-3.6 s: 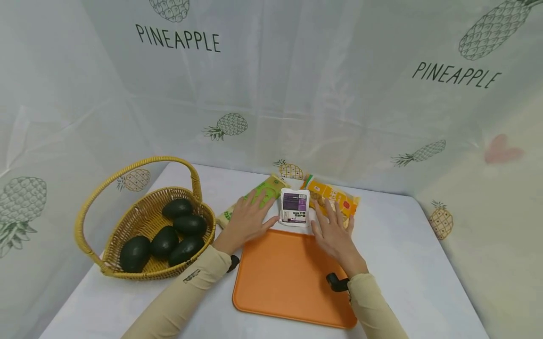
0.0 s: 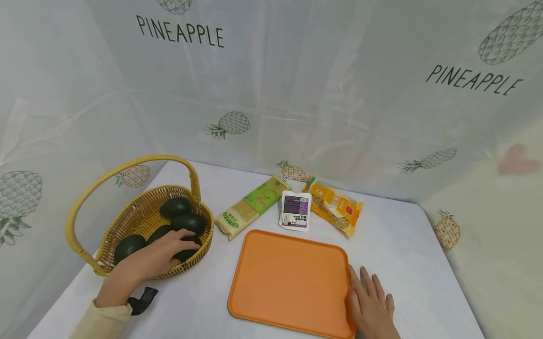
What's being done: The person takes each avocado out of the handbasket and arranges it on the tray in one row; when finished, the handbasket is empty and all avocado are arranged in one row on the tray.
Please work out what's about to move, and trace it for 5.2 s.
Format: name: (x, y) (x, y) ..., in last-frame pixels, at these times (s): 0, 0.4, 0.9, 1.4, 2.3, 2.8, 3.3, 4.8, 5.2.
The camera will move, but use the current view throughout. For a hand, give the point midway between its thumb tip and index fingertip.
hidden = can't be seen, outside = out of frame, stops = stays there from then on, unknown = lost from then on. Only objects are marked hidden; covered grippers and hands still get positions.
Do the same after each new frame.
dark green avocado: (186, 251) (184, 251) (186, 247) (186, 244) (192, 234) (195, 232) (197, 229) (222, 237) (230, 245)
left hand: (188, 262) (186, 261) (190, 257) (188, 251) (190, 242) (192, 243) (195, 242) (221, 249) (230, 258)

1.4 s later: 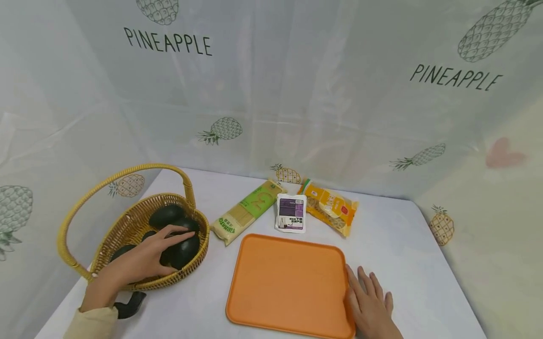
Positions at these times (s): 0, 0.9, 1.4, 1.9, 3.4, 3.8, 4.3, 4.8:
dark green avocado: (181, 250) (186, 240) (189, 238) (191, 235) (216, 242) (224, 250) (234, 259) (239, 265)
left hand: (184, 258) (184, 249) (186, 249) (190, 248) (215, 254) (225, 263) (234, 272) (241, 279)

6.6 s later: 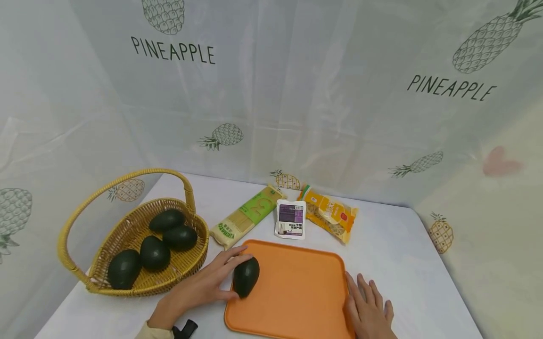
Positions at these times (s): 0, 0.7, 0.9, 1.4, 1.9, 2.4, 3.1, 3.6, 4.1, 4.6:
left hand: (246, 282) (230, 265) (215, 253) (195, 252) (178, 254) (164, 260) (167, 262) (167, 263) (163, 260) (163, 256)

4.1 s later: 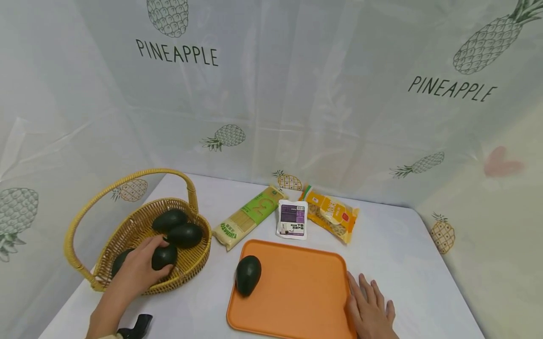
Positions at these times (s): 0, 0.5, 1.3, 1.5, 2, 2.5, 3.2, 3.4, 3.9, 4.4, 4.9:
dark green avocado: (164, 256) (164, 252) (181, 237) (183, 236) (197, 236) (210, 234) (231, 238) (237, 240) (247, 242) (250, 243) (255, 246)
left hand: (166, 259) (167, 255) (182, 250) (187, 250) (196, 253) (212, 253) (234, 259) (240, 259) (249, 260) (254, 264) (259, 270)

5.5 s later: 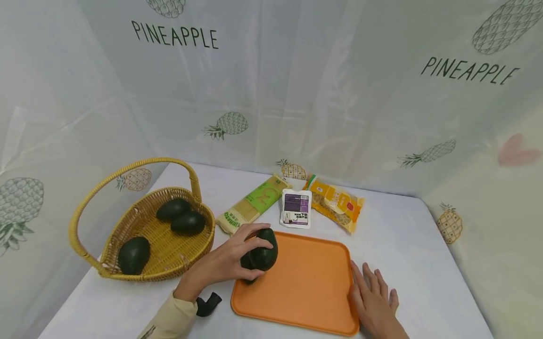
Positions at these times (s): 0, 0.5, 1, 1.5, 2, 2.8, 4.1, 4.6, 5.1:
dark green avocado: (264, 249) (274, 259) (277, 264) stops
left hand: (268, 266) (278, 277) (284, 284) (284, 282) (287, 280) (287, 269) (219, 231) (176, 226) (159, 238)

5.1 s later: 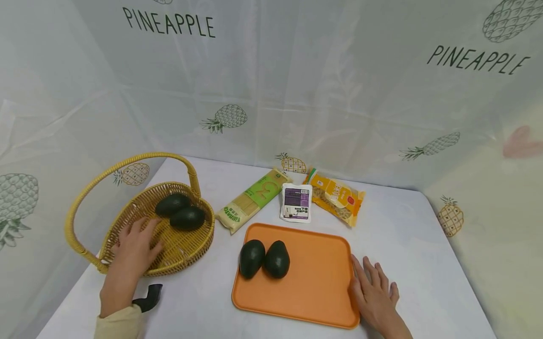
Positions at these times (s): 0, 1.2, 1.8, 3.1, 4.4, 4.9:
dark green avocado: hidden (151, 234) (152, 227) (186, 212) (228, 224) (245, 230)
left hand: (158, 234) (158, 238) (164, 234) (194, 227) (233, 242) (250, 250)

